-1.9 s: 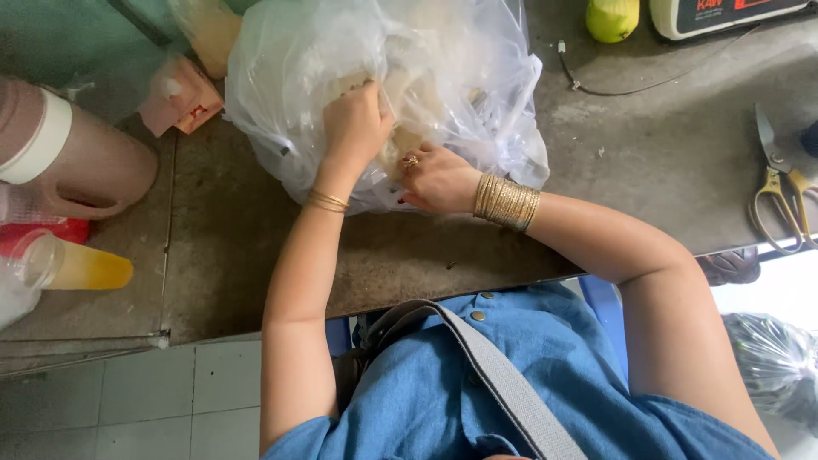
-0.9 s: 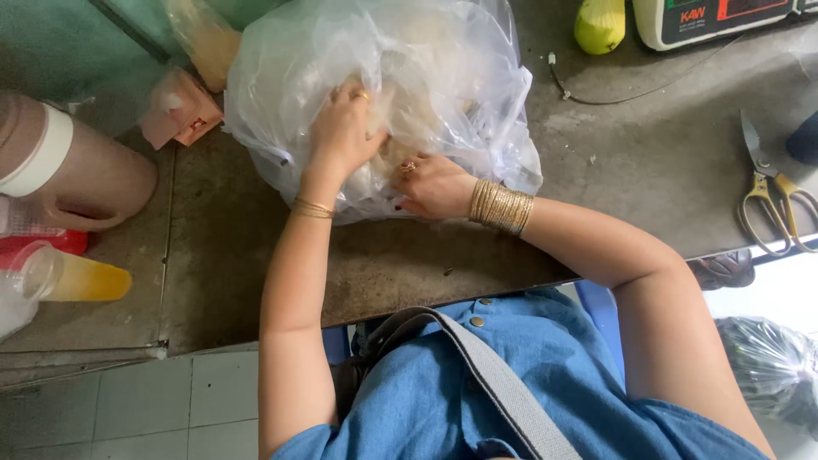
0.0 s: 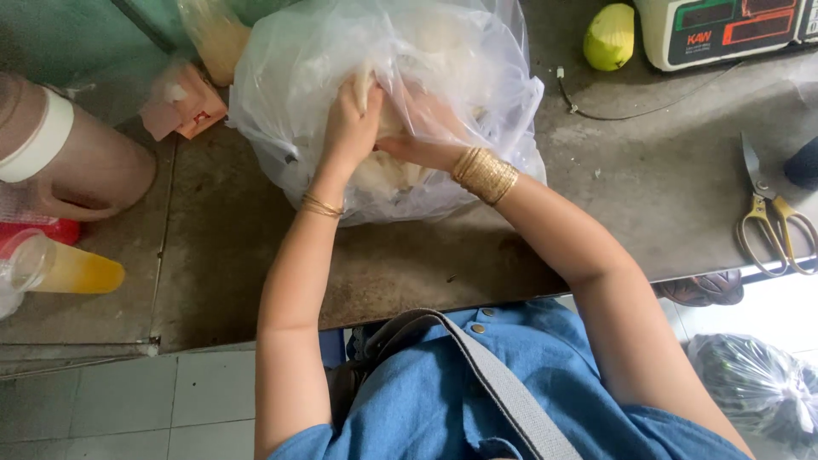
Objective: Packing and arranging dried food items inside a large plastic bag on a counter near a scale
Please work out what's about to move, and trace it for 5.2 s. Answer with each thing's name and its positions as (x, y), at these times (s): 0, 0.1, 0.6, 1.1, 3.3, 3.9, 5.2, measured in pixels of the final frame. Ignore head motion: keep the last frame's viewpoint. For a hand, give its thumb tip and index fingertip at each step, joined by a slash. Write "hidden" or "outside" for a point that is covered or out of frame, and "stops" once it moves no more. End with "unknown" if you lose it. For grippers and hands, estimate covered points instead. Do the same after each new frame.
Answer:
pile of pale dried food slices: (391, 128) (390, 130) (391, 128) (392, 129) (375, 119) (393, 122) (390, 129)
left hand: (377, 87)/(374, 87) (378, 85)/(376, 88) (374, 96)/(371, 77) (388, 95)/(383, 93) (326, 72)/(318, 52) (384, 185)/(378, 140) (393, 147)/(378, 102)
right hand: (375, 146)/(380, 66) (376, 146)/(381, 69) (397, 119)/(393, 102) (406, 133)/(407, 90) (412, 133)/(409, 76) (407, 103)/(419, 98) (412, 105)/(412, 94)

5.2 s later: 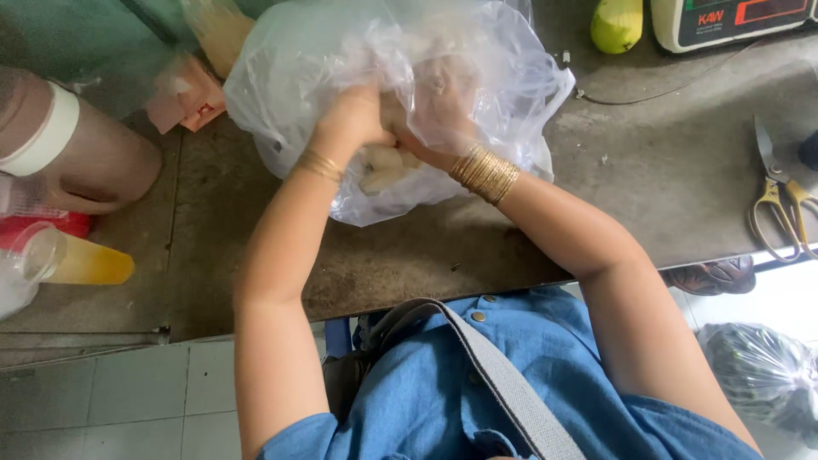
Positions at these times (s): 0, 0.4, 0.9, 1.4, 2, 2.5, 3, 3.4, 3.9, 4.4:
large translucent plastic bag: (396, 97) (391, 105) (387, 102) (389, 103) (390, 110) (384, 104) (387, 107) (385, 104) (387, 107) (387, 115)
pile of pale dried food slices: (390, 125) (383, 126) (384, 125) (380, 125) (378, 125) (373, 129) (378, 131) (374, 130) stops
left hand: (393, 143)/(377, 98) (358, 113)/(354, 118) (357, 102)/(349, 120) (338, 102)/(342, 102) (354, 88)/(340, 78) (336, 108)/(313, 104) (353, 141)/(348, 124) (345, 125)/(320, 136) (337, 107)/(324, 102) (347, 67)/(331, 79)
right hand: (412, 100)/(412, 88) (425, 107)/(430, 100) (424, 87)/(408, 69) (413, 115)/(394, 86) (410, 129)/(395, 101) (414, 126)/(391, 84) (416, 115)/(399, 87) (408, 118)/(387, 74) (415, 122)/(391, 70) (407, 134)/(387, 91)

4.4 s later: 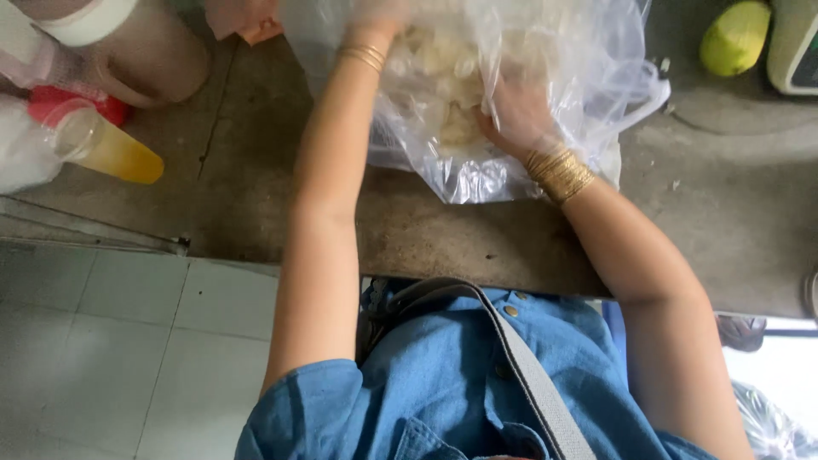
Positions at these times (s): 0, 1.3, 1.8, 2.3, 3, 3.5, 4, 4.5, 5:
pile of pale dried food slices: (447, 79) (453, 90) (455, 92) (464, 102) (460, 91) (466, 89) (459, 98) (456, 95) (452, 99)
left hand: (441, 10)/(417, 18) (416, 43)/(422, 31) (447, 45)/(430, 63) (533, 27)/(510, 38) outside (463, 21)/(451, 13) (473, 13)/outside (461, 12)/outside (462, 8)/outside
right hand: (483, 100)/(478, 47) (485, 98)/(486, 71) (489, 98)/(485, 62) (485, 94)/(490, 91) (528, 57)/(529, 62) (565, 72)/(564, 20) (513, 57)/(518, 25) (506, 84)/(503, 52) (505, 98)/(493, 76)

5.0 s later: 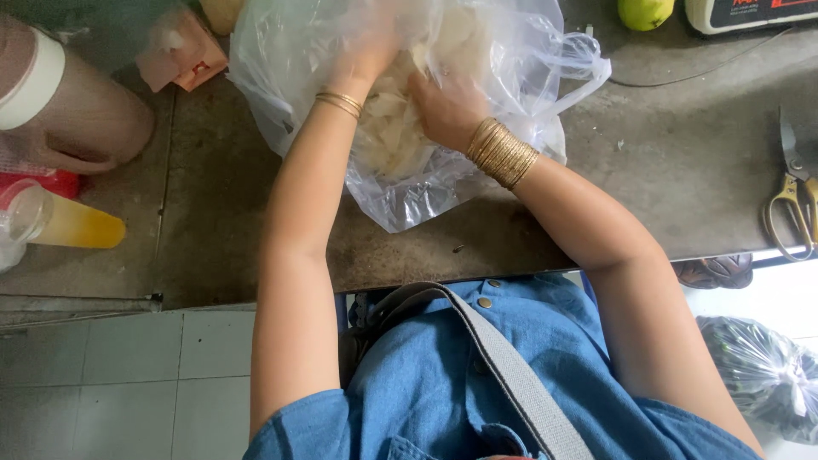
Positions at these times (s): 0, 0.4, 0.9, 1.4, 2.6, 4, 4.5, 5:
pile of pale dried food slices: (390, 112) (385, 109) (393, 111) (392, 114) (391, 115) (400, 115) (400, 106) (407, 107)
left hand: (383, 24)/(382, 1) (364, 11)/outside (401, 34)/outside (412, 1)/outside (425, 29)/(394, 0) (399, 45)/(400, 9) (400, 41)/(405, 14) (421, 48)/(418, 17)
right hand: (434, 103)/(417, 85) (433, 105)/(409, 66) (424, 103)/(408, 79) (422, 106)/(408, 83) (414, 85)/(417, 44) (428, 80)/(434, 64) (416, 72)/(420, 61) (427, 47)/(433, 49)

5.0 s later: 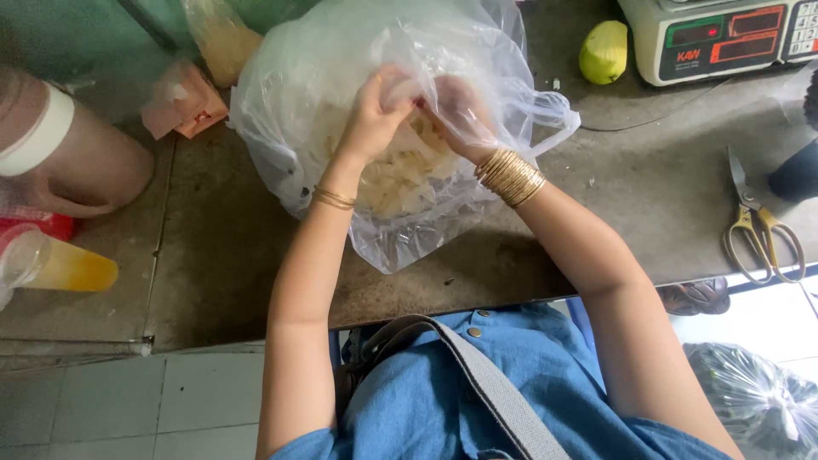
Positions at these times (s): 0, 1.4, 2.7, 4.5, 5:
left hand: (411, 97)/(408, 70) (403, 144)/(401, 86) (403, 119)/(406, 74) (389, 78)/(391, 61) (365, 75)/(369, 81)
right hand: (416, 96)/(422, 97) (429, 112)/(438, 118) (424, 104)/(425, 121) (410, 131)/(430, 144) (413, 136)/(414, 108)

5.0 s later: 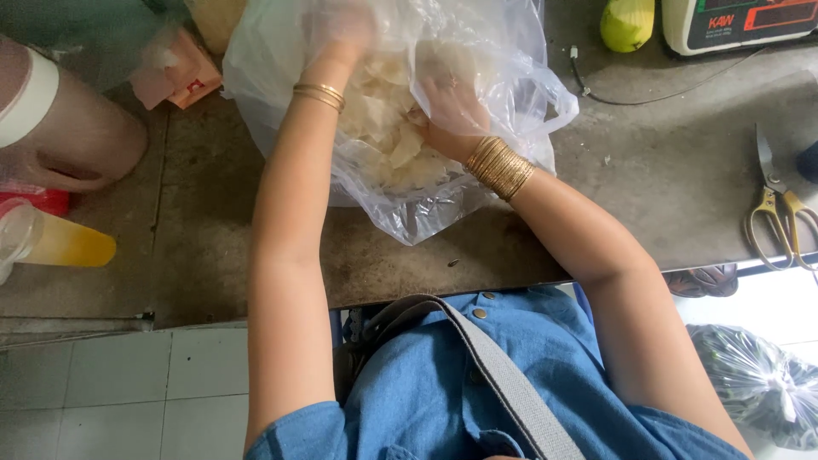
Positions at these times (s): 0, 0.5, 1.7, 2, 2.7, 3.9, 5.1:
pile of pale dried food slices: (389, 118) (388, 114) (393, 116) (391, 123) (390, 120) (394, 120) (406, 114)
left hand: (367, 44)/(370, 50) (370, 50)/(369, 47) (400, 42)/(381, 22) unknown
right hand: (417, 111)/(418, 81) (412, 117)/(416, 117) (427, 116)/(419, 65) (424, 110)/(426, 102) (387, 184)/(360, 123) (437, 184)/(407, 82) (439, 139)/(433, 70)

